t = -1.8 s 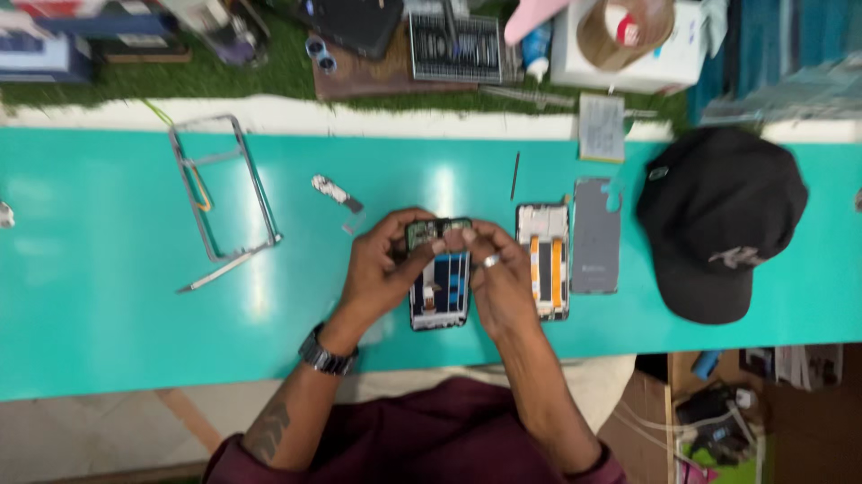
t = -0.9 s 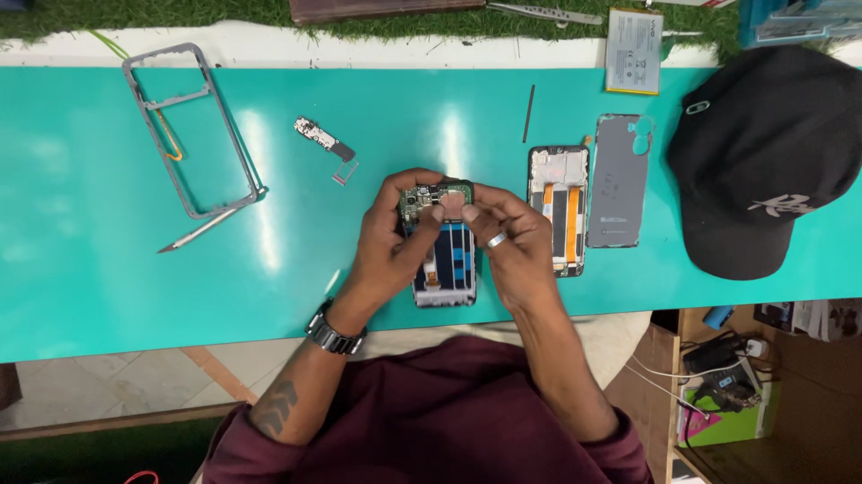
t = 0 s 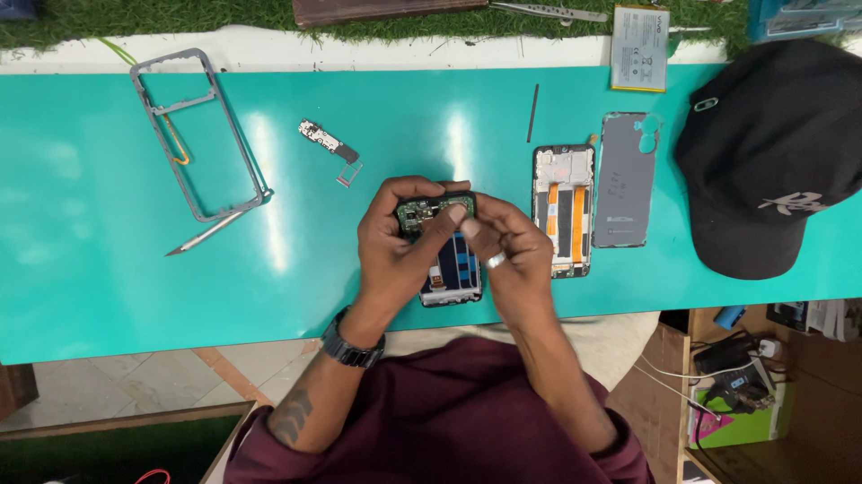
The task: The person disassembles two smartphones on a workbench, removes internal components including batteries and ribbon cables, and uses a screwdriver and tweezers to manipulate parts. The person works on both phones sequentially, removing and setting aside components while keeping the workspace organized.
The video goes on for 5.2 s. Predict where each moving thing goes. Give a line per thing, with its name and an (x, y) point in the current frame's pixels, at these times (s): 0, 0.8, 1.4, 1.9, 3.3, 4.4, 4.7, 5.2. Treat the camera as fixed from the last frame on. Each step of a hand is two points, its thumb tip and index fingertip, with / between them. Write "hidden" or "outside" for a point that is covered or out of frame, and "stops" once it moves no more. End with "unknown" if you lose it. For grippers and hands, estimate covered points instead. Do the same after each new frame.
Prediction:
open phone chassis with blue adhesive strips: (450, 262) (460, 243) (444, 230) (446, 229) (462, 235) (471, 245) (462, 242) (452, 248)
green motherboard with copper shield: (435, 215) (464, 205) (443, 186) (444, 186) (464, 195) (477, 217) (473, 203) (464, 203)
left hand: (459, 210)/(441, 190) (457, 217)/(454, 192) (435, 197)/(438, 172) (423, 201)/(430, 169) (443, 227)/(447, 165) (454, 241)/(452, 180) (448, 234)/(445, 169) (451, 267)/(451, 177)
right hand: (467, 225)/(465, 199) (465, 205)/(469, 177) (466, 240)/(468, 206) (454, 251)/(462, 226) (457, 219)/(463, 210) (468, 235)/(506, 190) (466, 221)/(511, 168) (462, 236)/(472, 157)

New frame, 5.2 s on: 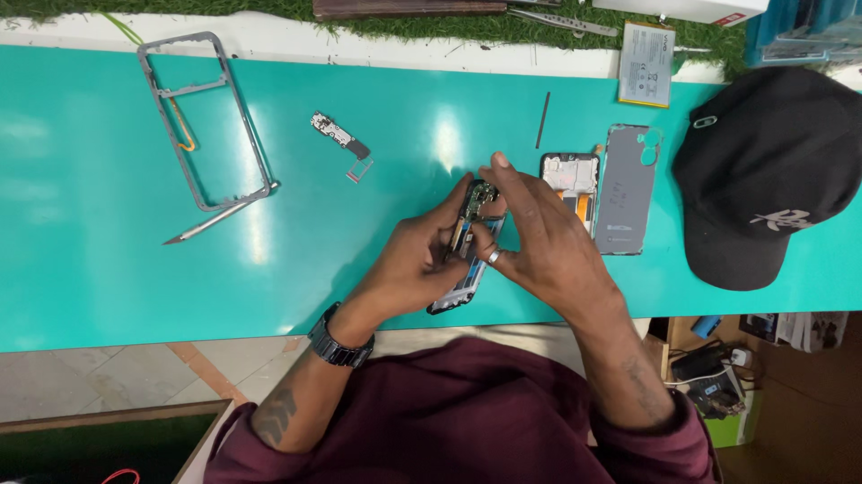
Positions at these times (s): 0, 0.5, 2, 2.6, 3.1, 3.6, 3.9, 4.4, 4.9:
open phone chassis with blue adhesive strips: (467, 245) (467, 239) (448, 201) (446, 200) (453, 207) stops
green motherboard with copper shield: (482, 200) (480, 198) (447, 151) (444, 150) (453, 156) stops
white phone battery with yellow edge: (646, 65) (646, 65) (646, 65) (646, 65) (646, 65) (653, 49) (638, 109) (511, 262) (508, 264)
left hand: (462, 264)/(465, 174) (451, 248)/(452, 172) (434, 243)/(436, 218) (429, 220)/(431, 178) (433, 224)/(433, 179) (436, 220)/(437, 174) (440, 234)/(439, 181) (440, 245)/(444, 187) (443, 246)/(446, 187)
right hand: (476, 233)/(497, 155) (467, 229)/(498, 163) (445, 279)/(445, 238) (445, 281)/(449, 247) (518, 247)/(545, 217) (626, 70)/(714, 30) (636, 135)/(642, 136) (523, 253)/(546, 245) (563, 51)/(568, 23)

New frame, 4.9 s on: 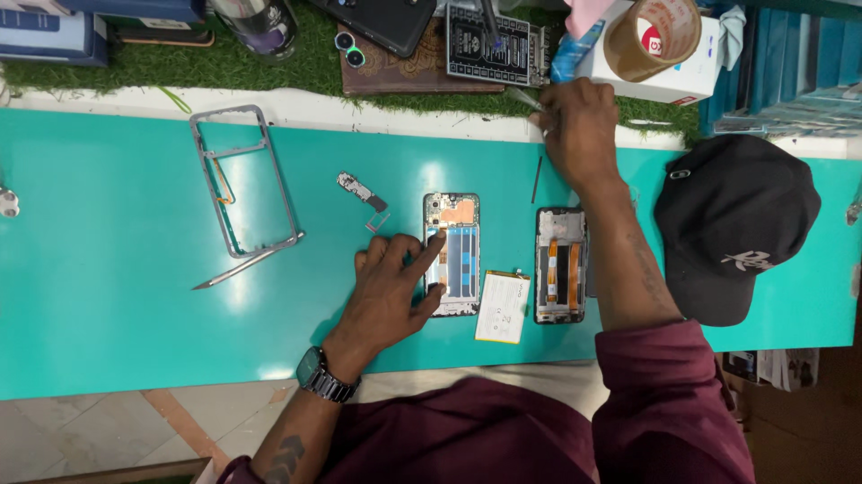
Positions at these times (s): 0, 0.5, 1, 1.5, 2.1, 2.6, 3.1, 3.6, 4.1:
metal tweezers: (531, 100) (503, 241) (499, 244) (516, 257) (493, 320) (477, 317) (475, 314) (472, 310) (473, 300)
left hand: (439, 291)/(441, 235) (439, 296)/(441, 240) (439, 299)/(440, 248) (442, 311)/(444, 240) (442, 328)/(433, 244) stops
right hand: (541, 118)/(545, 96) (514, 253)/(504, 238) (511, 258)/(493, 235) (533, 284)/(521, 262) (504, 330)/(497, 312) (495, 344)/(483, 320) (490, 336)/(482, 313) (488, 330)/(480, 310) (490, 320)/(484, 300)

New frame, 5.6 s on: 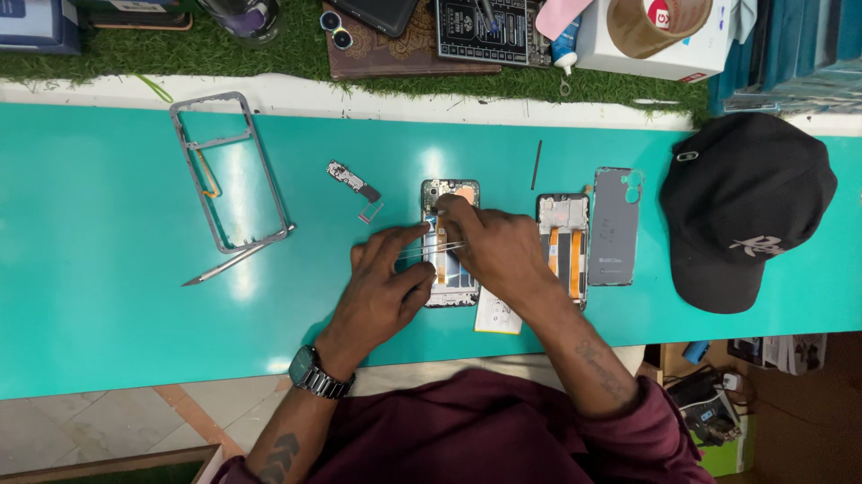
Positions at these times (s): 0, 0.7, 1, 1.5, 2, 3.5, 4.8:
metal tweezers: (434, 250) (436, 233) (425, 244) (452, 275) (464, 245) (441, 268) (435, 268)
left hand: (428, 287)/(428, 280) (427, 287)/(429, 279) (429, 288)/(429, 280) (430, 291)/(426, 284) (428, 282)/(426, 273) (426, 256)/(427, 243) (432, 227)/(427, 221)
right hand: (450, 225)/(449, 207) (460, 230)/(452, 197) (457, 232)/(443, 204) (485, 281)/(462, 262) (459, 253)/(450, 229) (441, 269)/(469, 245) (431, 274)/(468, 225)

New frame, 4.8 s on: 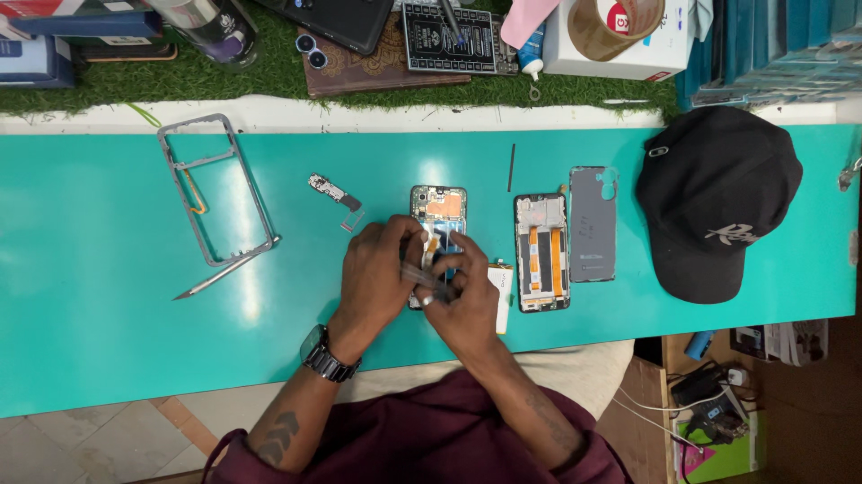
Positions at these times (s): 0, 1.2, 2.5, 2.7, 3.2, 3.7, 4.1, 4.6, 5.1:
metal tweezers: (427, 278) (462, 306) (462, 239) (454, 240) (458, 236) (462, 238) (460, 239) (462, 235) (456, 238)
clear plastic film strip: (423, 246) (343, 129) hidden hidden hidden hidden hidden hidden hidden
left hand: (421, 239)/(416, 233) (368, 197)/(377, 173) (419, 325)/(432, 295) (428, 324)/(431, 294) stops
right hand: (424, 284)/(456, 235) (433, 320)/(434, 288) (464, 247)/(462, 235) (454, 246)/(453, 235) stops

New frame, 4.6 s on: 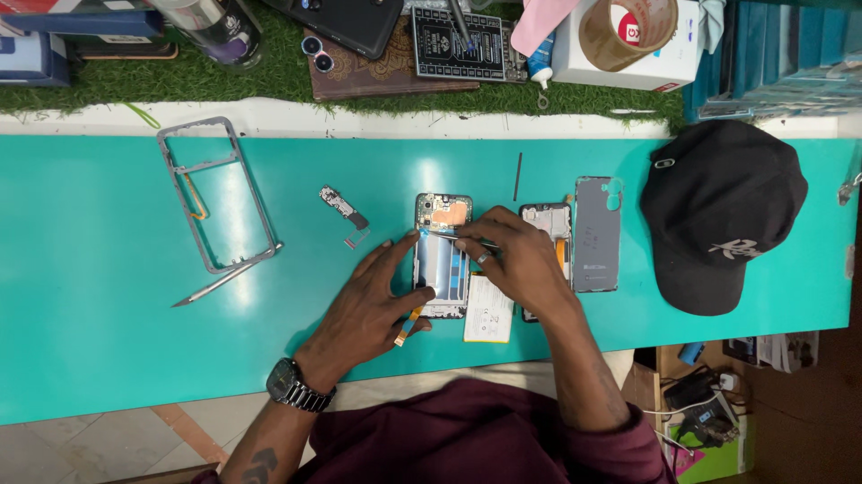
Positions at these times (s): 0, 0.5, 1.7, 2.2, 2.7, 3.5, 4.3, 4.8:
metal tweezers: (463, 238) (457, 241) (493, 246) (485, 240) (480, 257) (500, 249) (494, 238) (496, 239)
left hand: (432, 330)/(429, 297) (432, 329)/(429, 297) (424, 328)/(424, 310) (428, 329)/(428, 310) (425, 327)/(427, 309) (424, 330)/(449, 289) stops
right hand: (463, 246)/(461, 232) (457, 247)/(457, 236) (493, 252)/(490, 239) (483, 245)/(483, 234) (484, 262)/(480, 252) (508, 258)/(505, 245) (497, 242)/(497, 233) (497, 243)/(496, 234)

